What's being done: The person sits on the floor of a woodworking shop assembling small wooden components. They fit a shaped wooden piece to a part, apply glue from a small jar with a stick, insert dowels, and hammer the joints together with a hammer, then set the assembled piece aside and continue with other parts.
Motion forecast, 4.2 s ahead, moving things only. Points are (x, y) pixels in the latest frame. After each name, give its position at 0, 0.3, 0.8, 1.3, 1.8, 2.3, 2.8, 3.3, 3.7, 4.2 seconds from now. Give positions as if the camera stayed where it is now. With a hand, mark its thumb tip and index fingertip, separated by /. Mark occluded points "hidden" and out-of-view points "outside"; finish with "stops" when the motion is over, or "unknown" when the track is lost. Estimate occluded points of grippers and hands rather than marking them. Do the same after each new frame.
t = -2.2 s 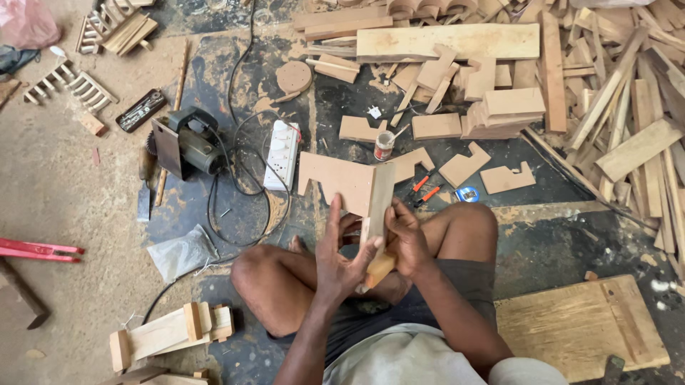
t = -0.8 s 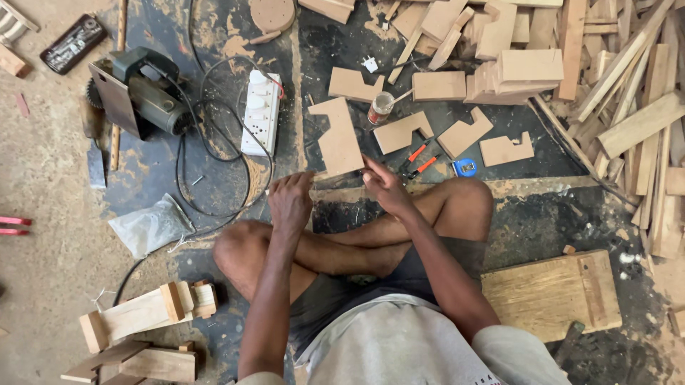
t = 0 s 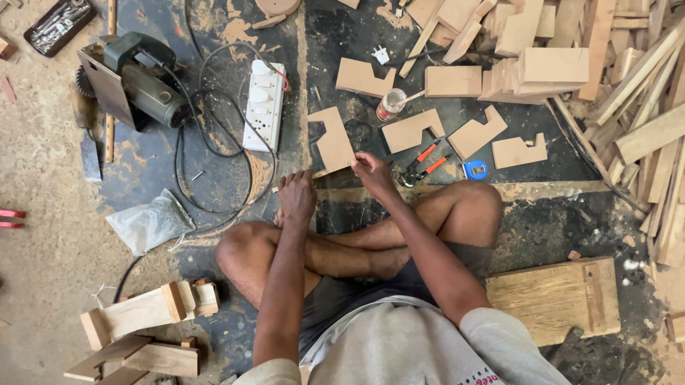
wooden board assembly with notched side panel: (321, 172) (321, 173) (324, 170) (323, 170) (323, 170) (339, 182) (344, 192) (346, 169) (333, 159) (345, 161)
left hand: (305, 181)/(311, 171) (306, 181)/(312, 169) (306, 177)/(314, 163) (308, 175)/(314, 161) (313, 175)/(314, 163) (322, 190)/(321, 173) (332, 200)/(329, 183) (321, 186)/(323, 174) (301, 184)/(285, 160) (315, 180)/(317, 171)
right hand: (347, 157)/(350, 149) (348, 158)/(352, 147) (350, 158)/(358, 149) (348, 156)/(355, 148) (352, 153)/(354, 145) (358, 152)/(361, 146) (365, 150)/(367, 166) (345, 179)/(348, 172) (346, 159)/(334, 154) (352, 169)/(355, 141)

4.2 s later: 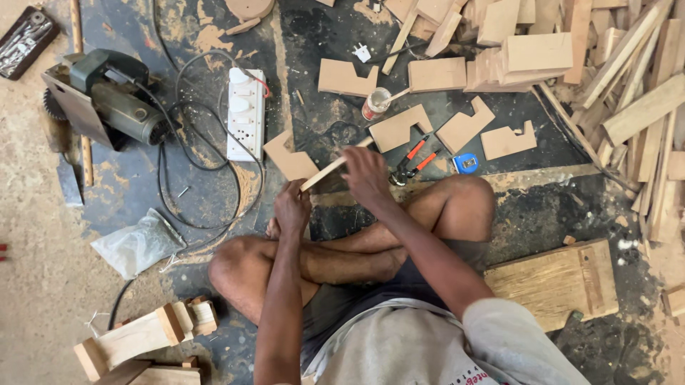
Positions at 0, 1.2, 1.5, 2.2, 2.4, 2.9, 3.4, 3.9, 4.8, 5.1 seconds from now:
thin wooden glue stick: (397, 96) (397, 96) (400, 93) (402, 102) (409, 94) (427, 115) (360, 173) (353, 175) (362, 178) (362, 180)
left hand: (304, 188)/(306, 178) (310, 192)/(305, 165) (307, 190)/(298, 160) (319, 187)/(306, 164) (319, 189)/(305, 164) (314, 185)/(305, 169) (311, 184)/(309, 173) stops
right hand: (341, 174)/(342, 145) (387, 135)/(399, 124) (385, 87)/(392, 76) (398, 97)/(403, 96) (412, 88)/(414, 87) (446, 107)/(445, 109) (371, 166)/(373, 163) (362, 168)/(365, 164) (369, 176)/(375, 171) (369, 177)/(376, 172)

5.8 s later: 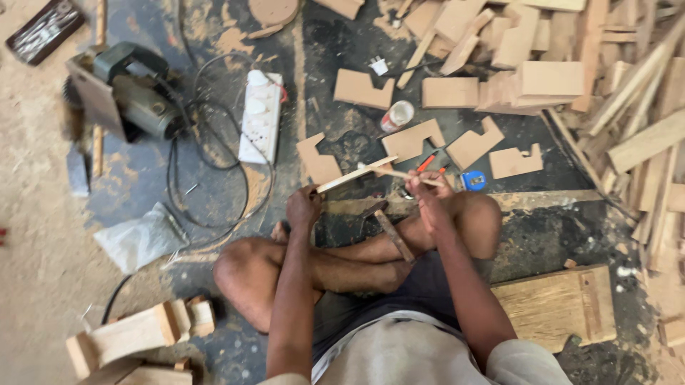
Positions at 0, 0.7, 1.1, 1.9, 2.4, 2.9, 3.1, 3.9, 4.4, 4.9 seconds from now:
thin wooden glue stick: (407, 176) (414, 112) (418, 113) (413, 153) (365, 181) (374, 183) (377, 182) (380, 181) (379, 183) (411, 161)
right hand: (415, 177)/(422, 173) (406, 110)/(412, 106) (417, 105)/(425, 103) (432, 150)/(431, 150) (375, 178)/(378, 173) (384, 179)/(388, 174) (388, 178)/(392, 174) (391, 176)/(390, 174) (391, 176)/(389, 175) (428, 158)/(428, 158)

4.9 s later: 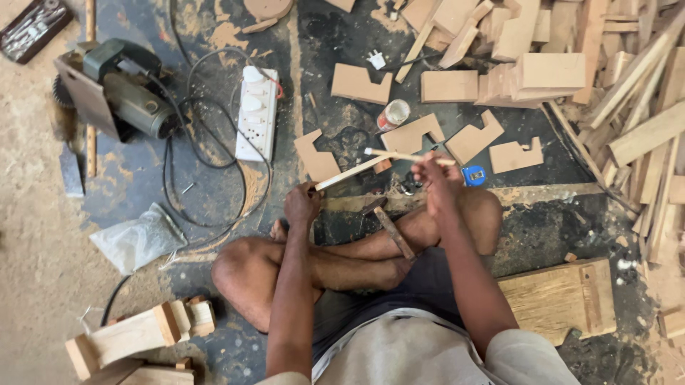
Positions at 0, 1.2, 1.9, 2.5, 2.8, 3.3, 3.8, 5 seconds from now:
right hand: (428, 154)/(427, 153) (335, 221)/(339, 177) (327, 220)/(320, 179) (357, 210)/(340, 175) (349, 214)/(337, 178) (344, 215)/(344, 180) (416, 159)/(444, 130) (488, 165)/(539, 125)

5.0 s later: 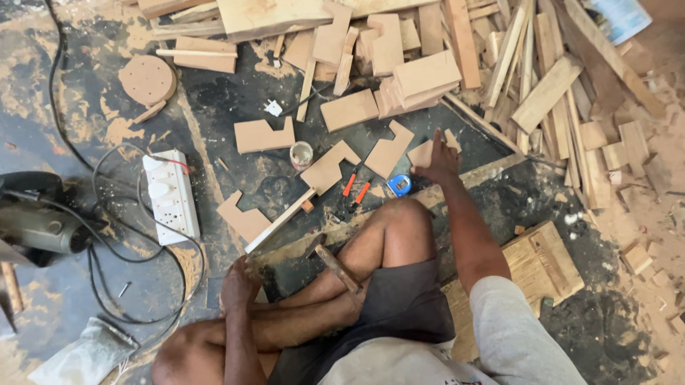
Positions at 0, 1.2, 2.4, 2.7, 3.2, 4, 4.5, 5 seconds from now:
wooden board assembly with notched side panel: (280, 220) (296, 207) stops
flat notched wooden panel: (432, 151) (218, 227) (233, 223) stops
left hand: (252, 259)/(245, 250) (220, 239)/(214, 223) (249, 248)/(249, 235) (251, 249)/(248, 236) (252, 249)/(247, 236) (309, 267)/(295, 264) (302, 260)/(296, 255) (243, 264)/(243, 259)
right hand: (409, 171)/(439, 122) (249, 228)/(247, 182) (255, 232)/(247, 190) (256, 237)/(249, 192) stops

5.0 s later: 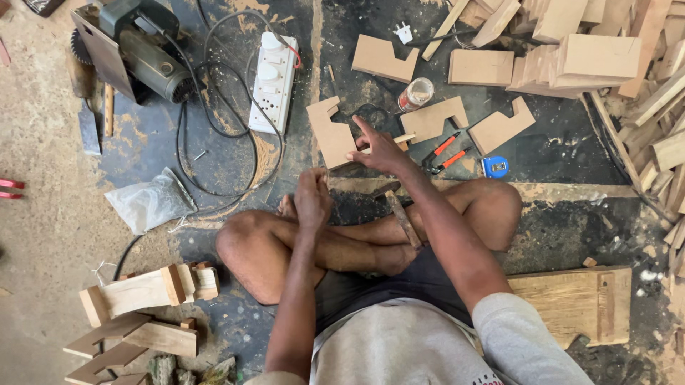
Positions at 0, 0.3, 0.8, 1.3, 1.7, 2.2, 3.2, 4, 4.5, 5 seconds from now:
small wooden-handled hammer: (400, 215) (400, 215) (400, 215) (400, 215) (400, 215) (400, 215) (392, 205) (365, 169) stops
left hand: (321, 176)/(323, 172) (321, 160)/(319, 159) (328, 162)/(330, 162) (328, 163)/(330, 161) (329, 163)/(332, 161) (332, 166)/(333, 162) (334, 163)/(327, 157) stops
right hand: (345, 157)/(356, 111) (346, 157)/(355, 111) (346, 157)/(355, 111) (346, 157)/(356, 112) (345, 157)/(355, 111) (344, 158)/(354, 111) (399, 223)/(400, 183) (368, 185)/(370, 152) (367, 187)/(364, 155) (365, 184)/(369, 153)

